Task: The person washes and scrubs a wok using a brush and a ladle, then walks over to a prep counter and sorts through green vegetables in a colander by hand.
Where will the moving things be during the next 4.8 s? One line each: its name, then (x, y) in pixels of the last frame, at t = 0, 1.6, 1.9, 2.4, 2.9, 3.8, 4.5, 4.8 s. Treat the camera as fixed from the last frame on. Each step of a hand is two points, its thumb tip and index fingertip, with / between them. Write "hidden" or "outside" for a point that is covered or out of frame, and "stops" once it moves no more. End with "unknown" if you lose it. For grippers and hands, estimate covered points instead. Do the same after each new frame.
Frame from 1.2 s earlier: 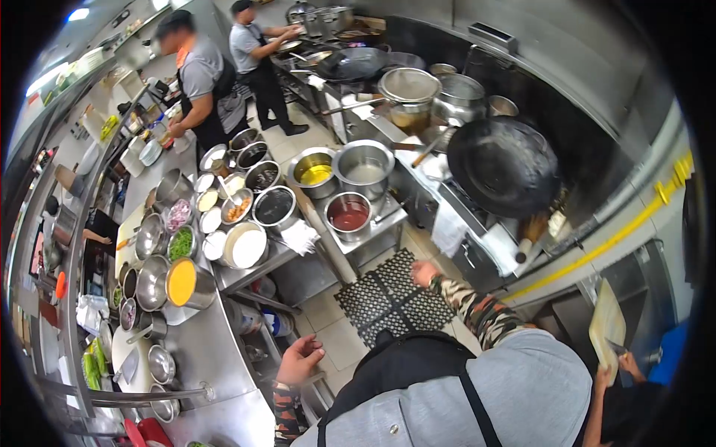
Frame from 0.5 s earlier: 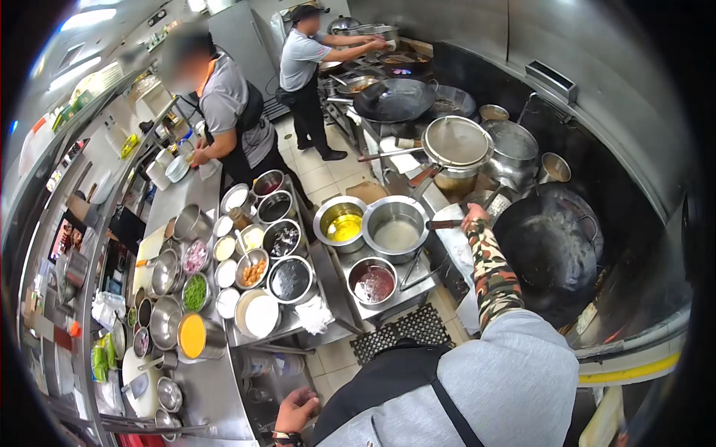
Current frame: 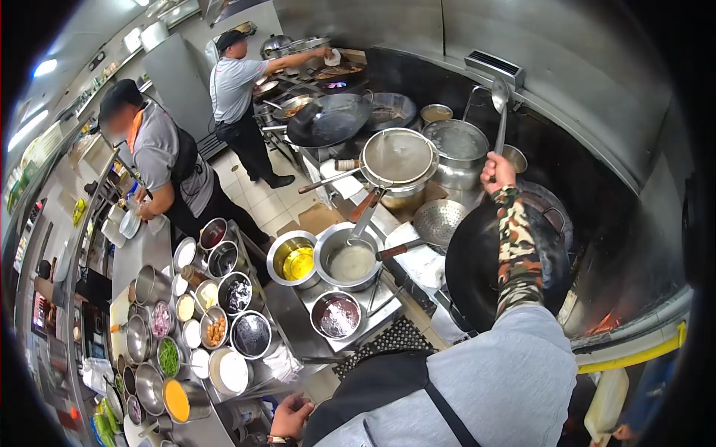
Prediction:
left hand: (310, 405)/(304, 396) outside outside outside outside outside stops
right hand: (488, 154)/(491, 160) (414, 254)/(418, 256) (373, 363)/(378, 356) outside outside outside outside outside

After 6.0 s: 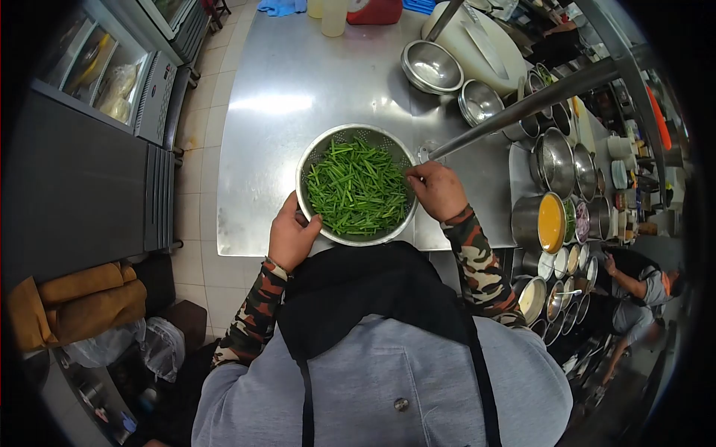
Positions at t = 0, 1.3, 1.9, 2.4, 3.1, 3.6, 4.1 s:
pile of cut green vegetable stems: (357, 187) (352, 187) (351, 183) (350, 186) (356, 173) (363, 173) (362, 183)
left hand: (318, 220)/(306, 191) (319, 220)/(308, 190) (319, 217)/(310, 194) (317, 217)/(295, 187) (343, 208)/(354, 149) (346, 198)/(344, 143) (349, 217)/(339, 156)
right hand: (412, 180)/(409, 176) (377, 184)/(375, 179) (354, 214)/(338, 174) (369, 192)/(356, 162) (368, 212)/(358, 159) (368, 192)/(375, 147) (404, 187)/(398, 167)

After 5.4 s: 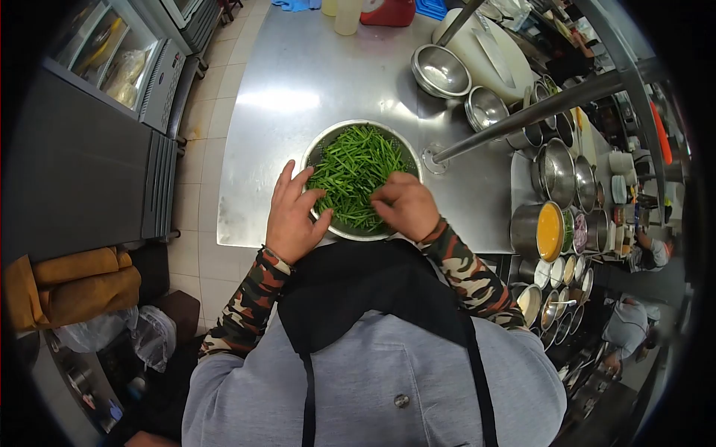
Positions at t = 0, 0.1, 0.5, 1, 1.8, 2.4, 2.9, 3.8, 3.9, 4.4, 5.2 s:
left hand: (326, 213)/(321, 195) (325, 213)/(321, 196) (329, 216)/(326, 198) (344, 200)/(341, 181) (321, 202)/(322, 197) (333, 207)/(333, 201) (327, 215)/(329, 194) (336, 205)/(328, 192) (333, 199)/(326, 192) (334, 197)/(326, 188) (341, 206)/(332, 172)
right hand: (376, 205)/(378, 202) (383, 200)/(385, 194) (364, 186)/(367, 181) (383, 184)/(377, 183) (384, 186)/(383, 171) (383, 189)/(386, 189) (368, 190)/(367, 181) (379, 192)/(381, 180) (384, 193)/(386, 181) (388, 194)/(389, 181) (386, 193)/(384, 168)

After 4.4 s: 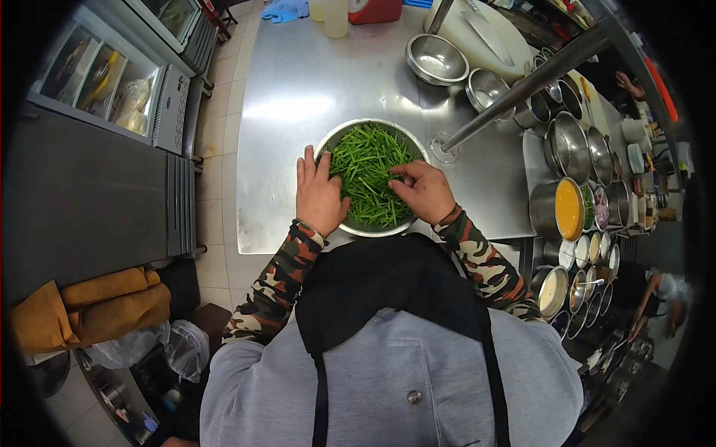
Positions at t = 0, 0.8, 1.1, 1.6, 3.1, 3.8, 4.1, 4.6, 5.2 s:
left hand: (345, 196)/(336, 188) (352, 203)/(338, 172) (341, 207)/(325, 175) (332, 207)/(329, 207) (351, 207)/(360, 199) (359, 180)/(352, 166) (361, 174)/(360, 165) (341, 172)/(339, 168) (370, 203)/(376, 168)
right hand: (395, 186)/(395, 174) (395, 186)/(390, 162) (391, 189)/(392, 180) (385, 196)/(388, 191) (418, 182)/(419, 175) (421, 191)/(422, 184) (424, 190)/(425, 183) (428, 188)/(430, 181) (422, 190)/(423, 183)

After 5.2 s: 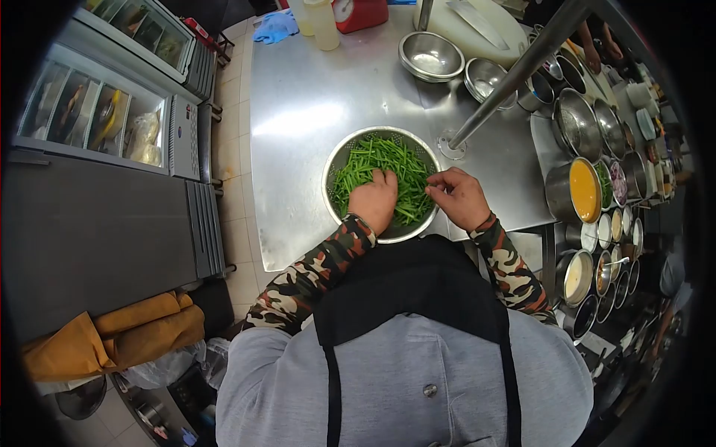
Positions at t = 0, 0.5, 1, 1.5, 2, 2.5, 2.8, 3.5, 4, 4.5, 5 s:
left hand: (384, 210)/(386, 175) (376, 194)/(373, 171) (371, 197)/(364, 159) (384, 196)/(387, 168) (366, 184)/(361, 155) (385, 198)/(373, 166) (358, 178)/(353, 154) (383, 213)/(385, 205) (349, 189)/(348, 180) (345, 199)/(341, 183) (332, 210)/(330, 195)
right hand: (431, 192)/(432, 184) (432, 193)/(432, 185) (435, 193)/(436, 185) (440, 194)/(441, 187) (438, 195)/(439, 187) (438, 195)/(439, 186) (440, 197)/(442, 190) (449, 198)/(449, 190) (447, 193)/(446, 188) (445, 196)/(444, 190) (491, 237)/(492, 232)

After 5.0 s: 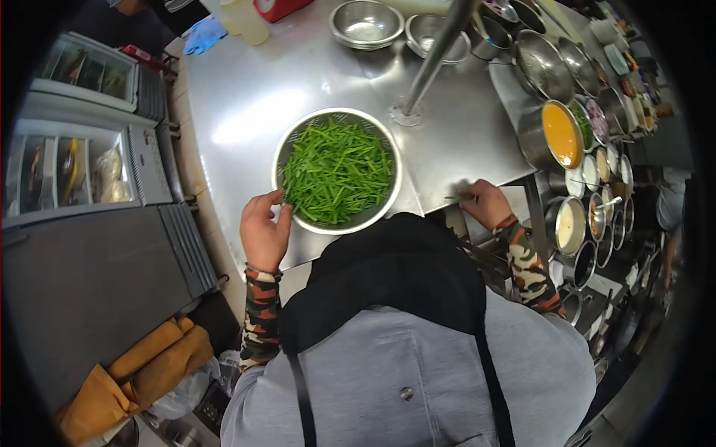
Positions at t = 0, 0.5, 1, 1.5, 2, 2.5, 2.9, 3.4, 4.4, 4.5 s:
small steel bowl: (436, 38) (436, 38) (436, 38) (436, 38) (436, 38) (436, 38) (436, 38) (434, 36) (399, 131) (336, 132)
left hand: (286, 210)/(281, 195) (306, 200)/(301, 191) (299, 206)/(296, 199) (306, 198)/(302, 192) (311, 202)/(309, 203) (310, 198)/(307, 199) (300, 203)/(299, 206) (302, 199)/(301, 202) (316, 202)/(312, 202) (319, 213)/(316, 213)
right hand: (466, 200)/(466, 195) (457, 198)/(459, 196) (455, 204)/(452, 196) (438, 188)/(439, 183) (361, 174)/(350, 156) (338, 183)/(333, 173) (351, 89)/(349, 76) (457, 64)/(456, 62) (446, 162)/(439, 156) (391, 163)/(380, 157)

